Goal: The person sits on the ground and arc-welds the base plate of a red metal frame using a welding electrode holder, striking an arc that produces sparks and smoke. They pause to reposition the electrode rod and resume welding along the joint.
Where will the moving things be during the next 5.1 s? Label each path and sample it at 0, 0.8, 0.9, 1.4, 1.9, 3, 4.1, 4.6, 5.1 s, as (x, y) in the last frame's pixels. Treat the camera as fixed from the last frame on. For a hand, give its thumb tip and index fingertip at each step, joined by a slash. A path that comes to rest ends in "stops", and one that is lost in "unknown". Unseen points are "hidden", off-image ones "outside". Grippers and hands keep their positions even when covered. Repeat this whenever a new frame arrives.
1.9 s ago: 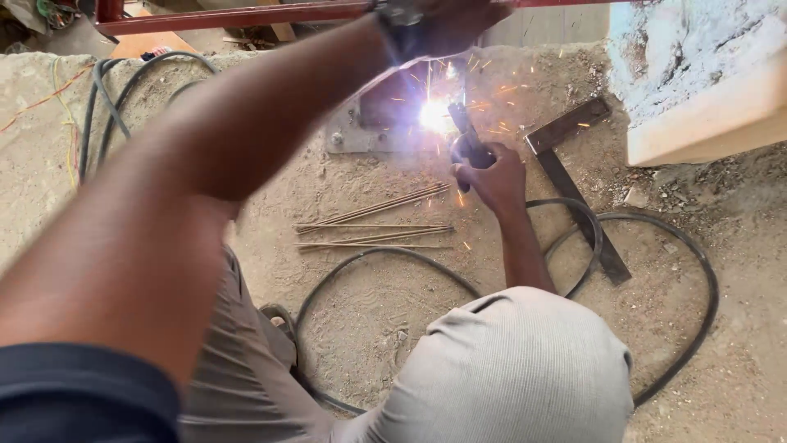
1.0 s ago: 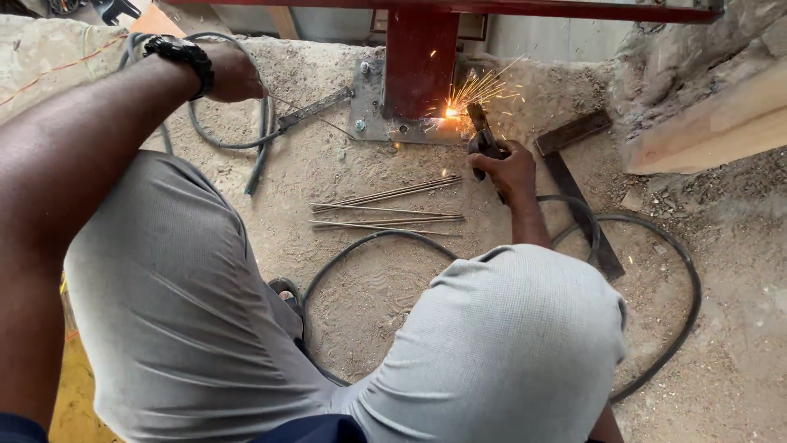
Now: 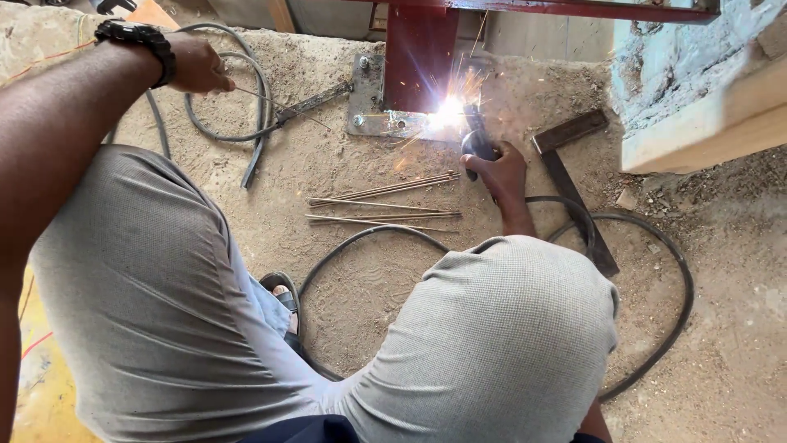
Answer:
right hand: (466, 159)/(481, 147) (454, 163)/(474, 148) (454, 164)/(473, 149) (447, 174)/(479, 148) (447, 173)/(478, 147) (445, 172)/(477, 148) (445, 173)/(479, 149) (461, 162)/(480, 146) (453, 155)/(477, 143)

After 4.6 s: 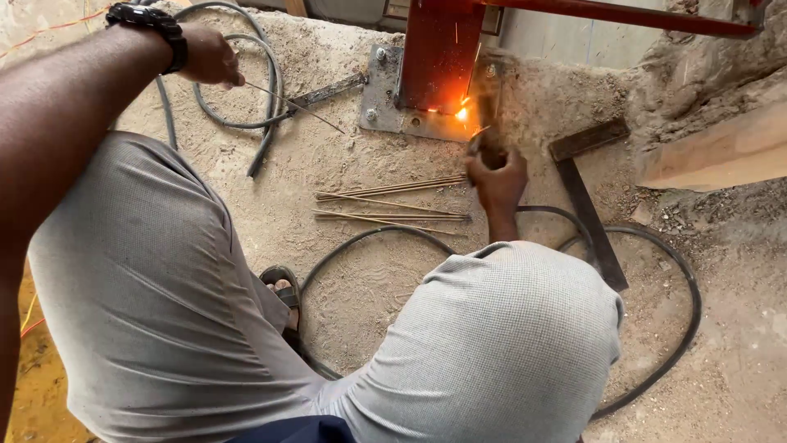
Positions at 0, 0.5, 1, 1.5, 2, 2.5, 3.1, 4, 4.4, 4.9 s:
black welding electrode holder with cable: (487, 133) (482, 144) (478, 139) (479, 140) (523, 123) (552, 176) (585, 204) (509, 256) (534, 270) (497, 252)
short welding electrode stub: hidden hidden hidden hidden hidden (507, 155) (528, 190) (499, 198) stops
thin dark metal rod: (294, 106) (294, 113) (294, 113) (294, 113) (303, 109) (367, 107) (385, 105) hidden hidden (399, 167)
left hand: (240, 84)/(228, 86) (242, 90)/(233, 84) (241, 90)/(231, 85) (243, 91)/(232, 86) (255, 89)/(245, 90) (326, 88)/(316, 76) (355, 86)/(338, 81) (360, 213)/(359, 196) (361, 208)/(360, 193) (362, 226)/(362, 212)
right hand: (470, 164)/(491, 148) (463, 156)/(488, 145) (458, 163)/(488, 145) (459, 165)/(491, 147) (507, 146)/(522, 139) (532, 221)/(573, 187) (565, 228)/(588, 243) (496, 281)/(502, 279) (518, 291)/(522, 288) (485, 263)/(494, 271)

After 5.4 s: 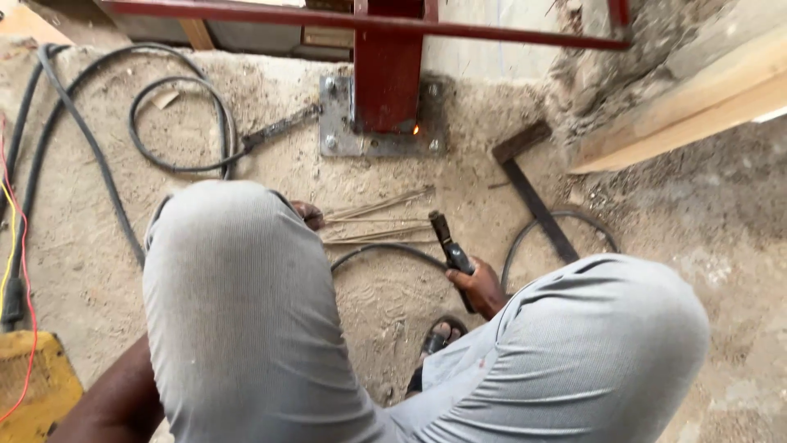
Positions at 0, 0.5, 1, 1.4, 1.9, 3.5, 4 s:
black welding electrode holder with cable: (453, 252) (455, 251) (456, 253) (536, 219) (528, 203) hidden (521, 317)
thin dark metal rod: hidden hidden hidden (346, 125) (368, 255) hidden hidden
long beige welding electrode: (376, 220) (381, 215) (387, 221) (414, 184) (448, 136) hidden (497, 174)
left hand: (330, 229)/(326, 216) (330, 221)/(326, 210) (329, 221)/(325, 213) (333, 222)/(327, 216) (333, 225)/(328, 222) (331, 152)/(324, 155) (329, 152)/(322, 155)
right hand: (448, 271)/(457, 271) (451, 270)/(457, 277) (452, 273)/(460, 271) (544, 237)/(534, 234) (520, 233)/(543, 200) unknown

